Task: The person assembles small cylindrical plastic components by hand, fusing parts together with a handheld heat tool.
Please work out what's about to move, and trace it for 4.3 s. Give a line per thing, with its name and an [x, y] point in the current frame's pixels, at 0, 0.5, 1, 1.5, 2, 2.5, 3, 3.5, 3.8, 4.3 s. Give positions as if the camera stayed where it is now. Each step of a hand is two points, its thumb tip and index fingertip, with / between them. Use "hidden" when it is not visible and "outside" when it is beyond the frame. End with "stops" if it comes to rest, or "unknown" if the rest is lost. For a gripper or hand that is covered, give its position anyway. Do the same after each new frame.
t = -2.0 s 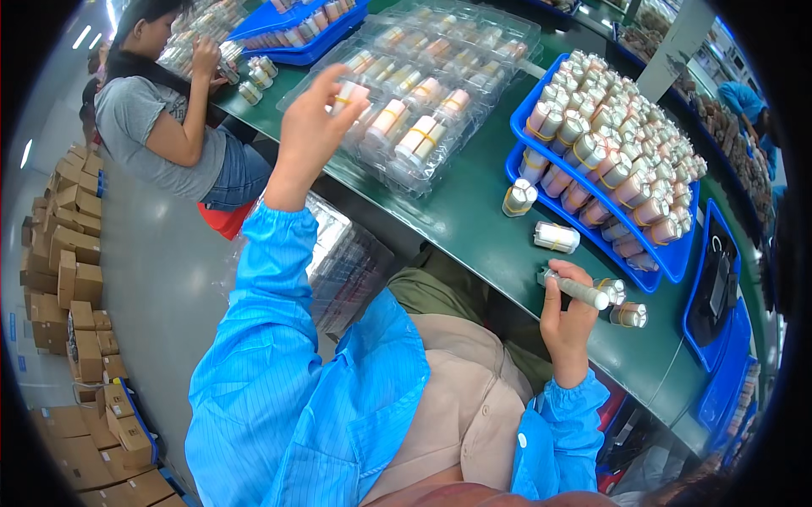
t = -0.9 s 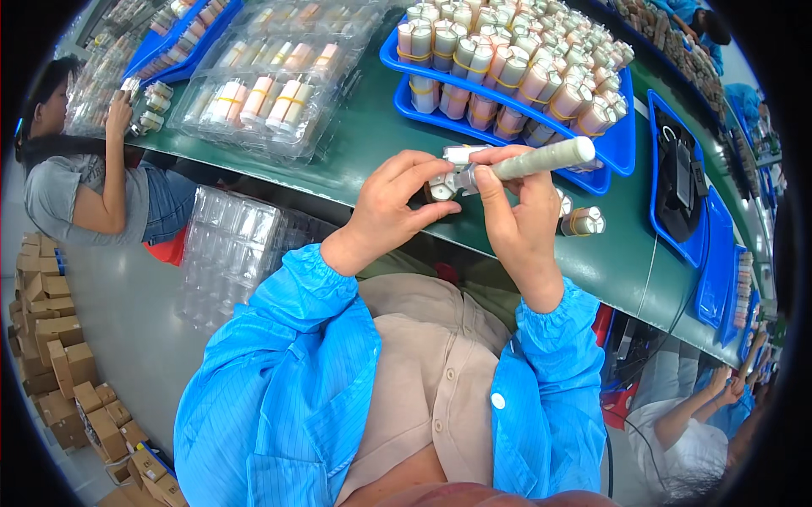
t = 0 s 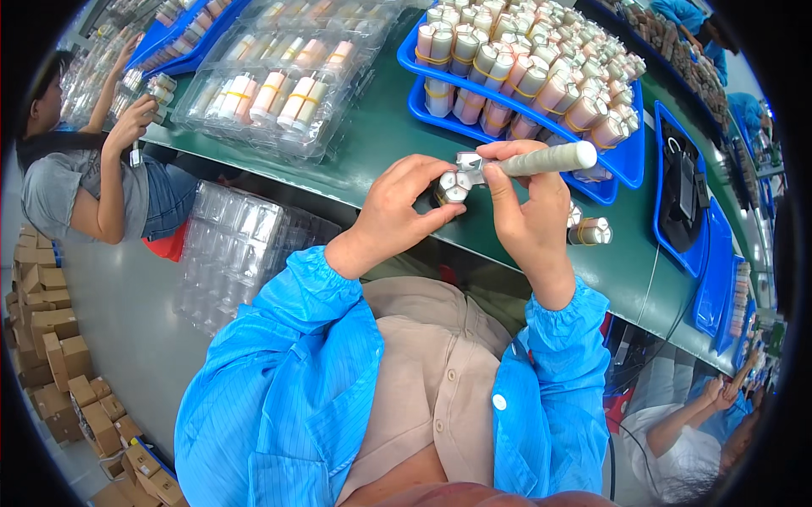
pale-handled blade tool: [530, 162] [555, 171] [509, 146] [522, 218] [510, 217] [538, 219] [561, 186] [553, 173] [524, 166] [560, 156]
rubber-banded tube bundle: [453, 188] [450, 186] [448, 184] [290, 118] [243, 103] [210, 95] stops
rubber-banded tube bundle: [469, 162] [469, 162] [469, 162] [469, 162] [469, 162] [484, 167] [470, 182] [457, 183] [446, 185] [443, 177]
left hand: [459, 209]/[453, 170] [443, 203]/[454, 157] [451, 204]/[454, 164] [312, 125]/[270, 82] [233, 74]/[210, 63] [466, 180]/[476, 152] [470, 199]/[475, 163] [464, 206]/[463, 165] [456, 209]/[453, 168] [448, 200]/[454, 147]
right hand: [487, 167]/[495, 152] [508, 164]/[513, 150] [473, 164]/[479, 147] [486, 206]/[495, 196] [477, 203]/[485, 193] [496, 203]/[510, 192] [512, 173]/[522, 163] [501, 169]/[511, 157] [479, 177]/[490, 161] [506, 150]/[512, 137]

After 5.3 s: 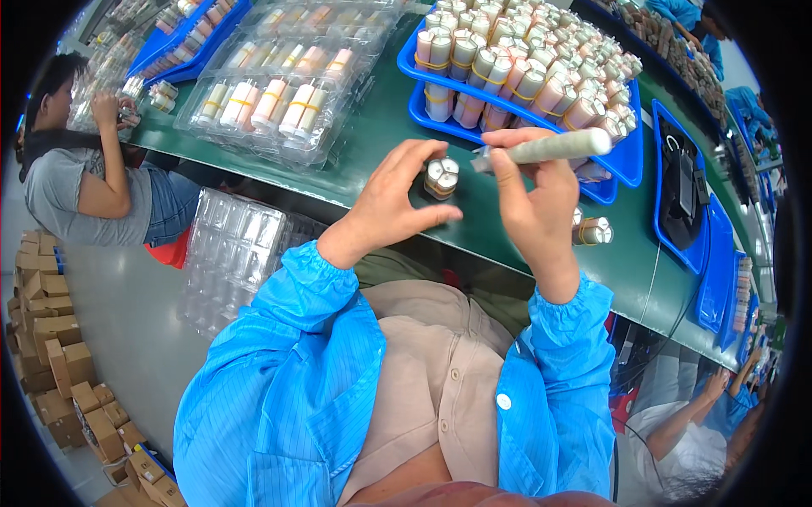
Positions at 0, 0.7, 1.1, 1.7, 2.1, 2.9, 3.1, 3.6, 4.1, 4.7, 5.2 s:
pale-handled blade tool: [543, 150] [571, 171] [506, 181] [494, 195] [501, 198] [636, 266] [589, 207] [509, 228] [556, 174] [576, 164] [547, 183]
rubber-banded tube bundle: [440, 177] [437, 178] [422, 178] [173, 73] [182, 82] [200, 99] stops
rubber-banded tube bundle: [576, 218] [576, 218] [576, 218] [576, 218] [576, 218] [525, 201] [491, 203] [489, 200] [493, 198] [490, 199] [486, 193]
left hand: [454, 205]/[452, 153] [437, 186]/[441, 146] [390, 153]/[445, 141] [186, 76]/[181, 68] [224, 94]/[214, 85] [523, 227]/[529, 179] [495, 229]/[498, 187] [491, 219]/[499, 180] [492, 218]/[491, 183] [487, 218]/[489, 169] [479, 212]/[488, 173]
right hand: [494, 154]/[500, 140] [514, 152]/[522, 138] [474, 180]/[482, 171] [474, 192]/[479, 182] [473, 194]/[480, 183] [604, 243]/[615, 233] [545, 196]/[553, 190] [504, 204]/[510, 188] [520, 180]/[531, 164] [535, 166]/[540, 154] [509, 178]/[518, 161]

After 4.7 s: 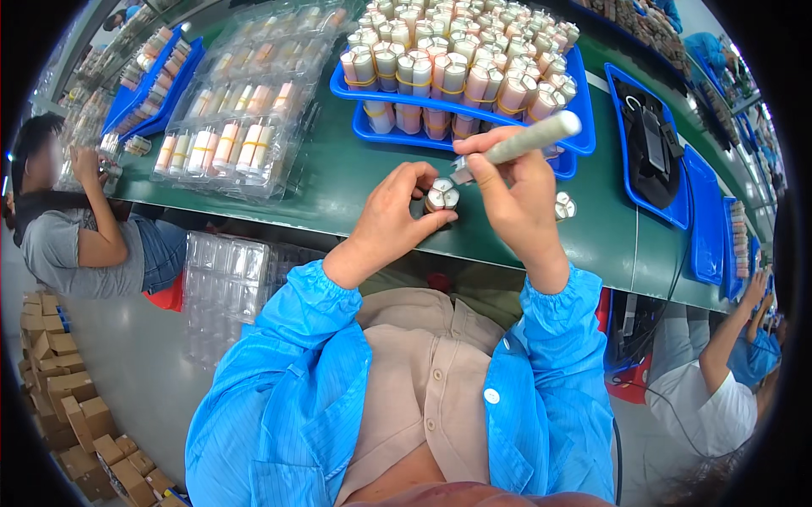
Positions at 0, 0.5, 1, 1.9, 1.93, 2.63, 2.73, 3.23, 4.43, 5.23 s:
pale-handled blade tool: [518, 144] [492, 169] [491, 175] [480, 194] [486, 201] [618, 211] [593, 200] [550, 188] [555, 174] [536, 176]
rubber-banded tube bundle: [441, 196] [436, 192] [352, 168] hidden hidden [188, 101] stops
rubber-banded tube bundle: [563, 205] [563, 205] [563, 205] [563, 205] [563, 205] [506, 211] [487, 208] [477, 204] [477, 199] [474, 197]
left hand: [446, 216]/[438, 168] [436, 212]/[439, 172] [327, 177]/[330, 115] [204, 78]/[190, 60] [217, 70]/[204, 49] [513, 231]/[517, 184] [497, 231]/[495, 186] [490, 227]/[481, 186] [472, 214]/[483, 173] [471, 214]/[475, 178]
right hand: [475, 155]/[479, 143] [454, 173]/[459, 155] [459, 179]/[462, 171] [449, 193]/[454, 180] [451, 195]/[459, 182] [590, 199]/[593, 191] [552, 193]/[558, 185] [506, 189]/[518, 178] [515, 176]/[519, 168] [502, 178]/[509, 164]

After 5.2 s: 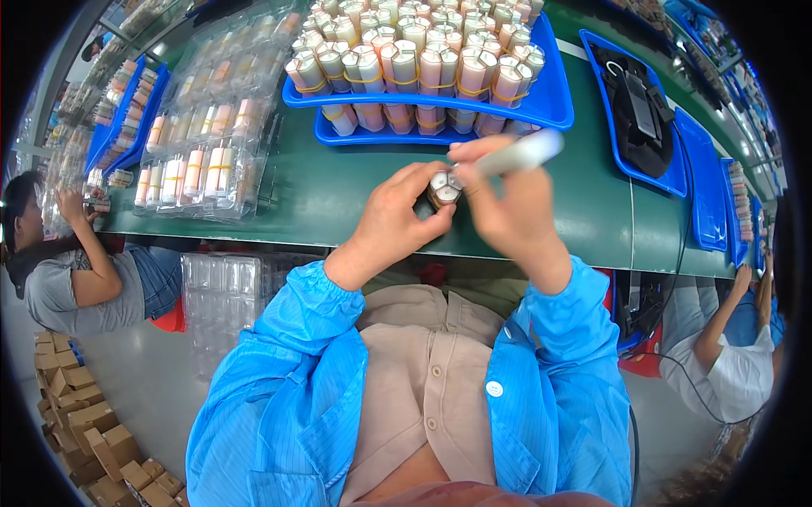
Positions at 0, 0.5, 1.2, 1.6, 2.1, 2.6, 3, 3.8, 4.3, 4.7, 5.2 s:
pale-handled blade tool: [506, 158] [475, 162] [481, 176] [463, 182] [456, 181] [461, 178] [473, 173] [534, 159] [524, 174] [555, 162] [504, 155]
rubber-banded tube bundle: [444, 189] [400, 190] [174, 118] [168, 129] stops
rubber-banded tube bundle: hidden hidden hidden [335, 68] [370, 68] [337, 38] [396, 187] [451, 214] [449, 199] [447, 190] [444, 193]
rubber-banded tube bundle: hidden hidden hidden hidden hidden [297, 41] [307, 80] [336, 175] stops
rubber-banded tube bundle: hidden hidden hidden hidden hidden [303, 28] [320, 69] [355, 153] stops
left hand: [446, 206]/[445, 167] [388, 182]/[419, 147] [180, 111]/[166, 113] [281, 73]/[271, 41] [367, 84]/[359, 37] [332, 54]/[315, 16] [389, 207]/[378, 153] [449, 220]/[439, 188] [466, 221]/[447, 185] [451, 210]/[448, 169] [456, 211]/[445, 173]
right hand: [470, 166]/[475, 150] [446, 168]/[452, 158] [452, 178]/[460, 168] [445, 184]/[452, 171] [442, 188]/[449, 174] [442, 186]/[452, 175] [448, 180]/[459, 170] [488, 158]/[497, 156] [473, 183]/[488, 169] [498, 166]/[505, 153] [465, 167]/[472, 156]

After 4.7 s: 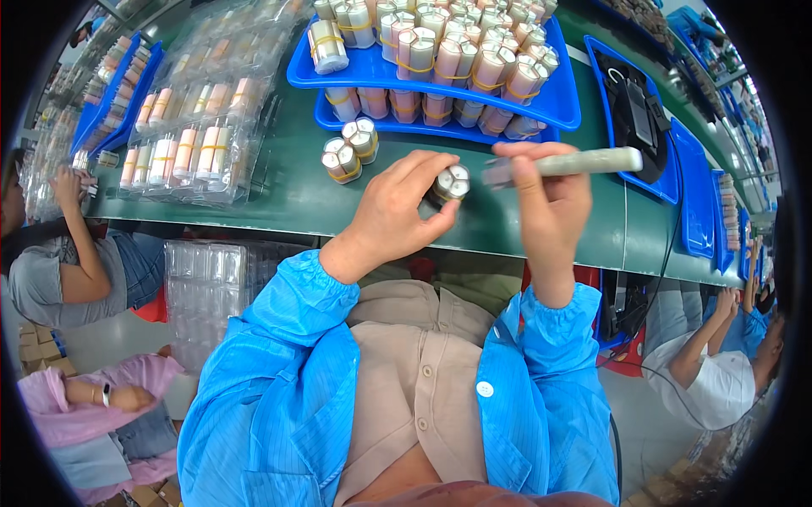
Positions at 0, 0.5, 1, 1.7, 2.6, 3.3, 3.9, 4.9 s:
pale-handled blade tool: [565, 164] [514, 152] [558, 146] [571, 157] [522, 167] [567, 157] [515, 147] [487, 170]
rubber-banded tube bundle: [450, 184] [447, 187] [447, 188] [443, 197] [185, 98] stops
rubber-banded tube bundle: [341, 160] [341, 160] [341, 160] [341, 160] [348, 159] [445, 169] [446, 172] [437, 163]
left hand: [454, 204]/[455, 162] [458, 205]/[450, 166] [455, 206]/[455, 159] [447, 214]/[448, 163] [362, 179]/[343, 138] [462, 193]/[454, 151] [460, 191]/[449, 151] [442, 182]/[445, 135]
right hand: [509, 163]/[516, 150] [474, 161]/[482, 150] [512, 143]/[518, 133] [522, 150]/[525, 143] [486, 165]/[493, 159] [527, 146]/[530, 144] [472, 153]/[487, 145] [458, 156]/[465, 141]

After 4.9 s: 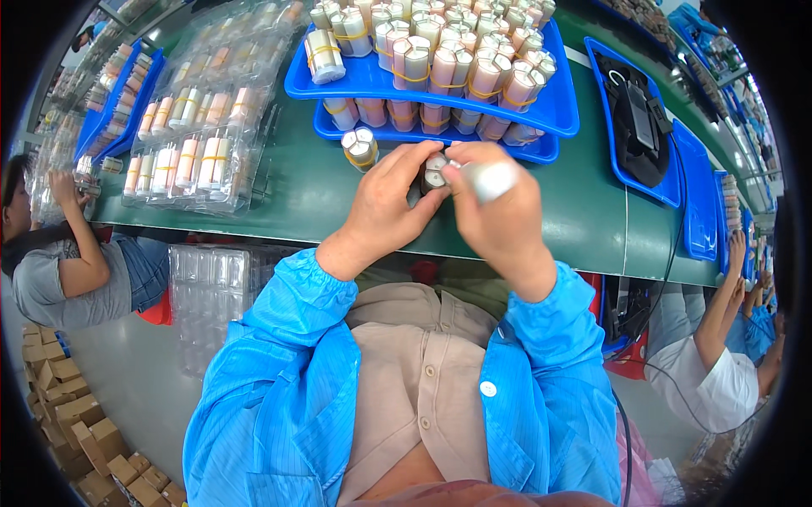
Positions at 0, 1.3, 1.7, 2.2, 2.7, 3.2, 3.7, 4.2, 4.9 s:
pale-handled blade tool: [483, 179] [517, 156] [510, 167] [502, 171] [451, 147] [527, 157] [388, 129] [537, 135] [423, 184]
rubber-banded tube bundle: [434, 172] [351, 201] [186, 138] [168, 82] [181, 92] [198, 105] stops
rubber-banded tube bundle: [360, 148] [360, 148] [360, 148] [360, 148] [350, 156] [413, 188] [363, 189] [402, 180] [408, 184]
left hand: [440, 190]/[442, 144] [318, 193]/[373, 133] [165, 133]/[185, 98] [212, 91]/[193, 91] [356, 161]/[357, 129] [425, 213]/[413, 170] [380, 201]/[373, 167] [401, 203]/[403, 154] [420, 201]/[415, 159]
right hand: [454, 165]/[461, 150] [479, 156]/[483, 150] [474, 169]/[477, 161] [464, 176]/[472, 168] [434, 171]/[448, 163] [471, 158]/[481, 149] [394, 171]/[416, 156] [479, 135]/[478, 132] [426, 169]/[424, 152]

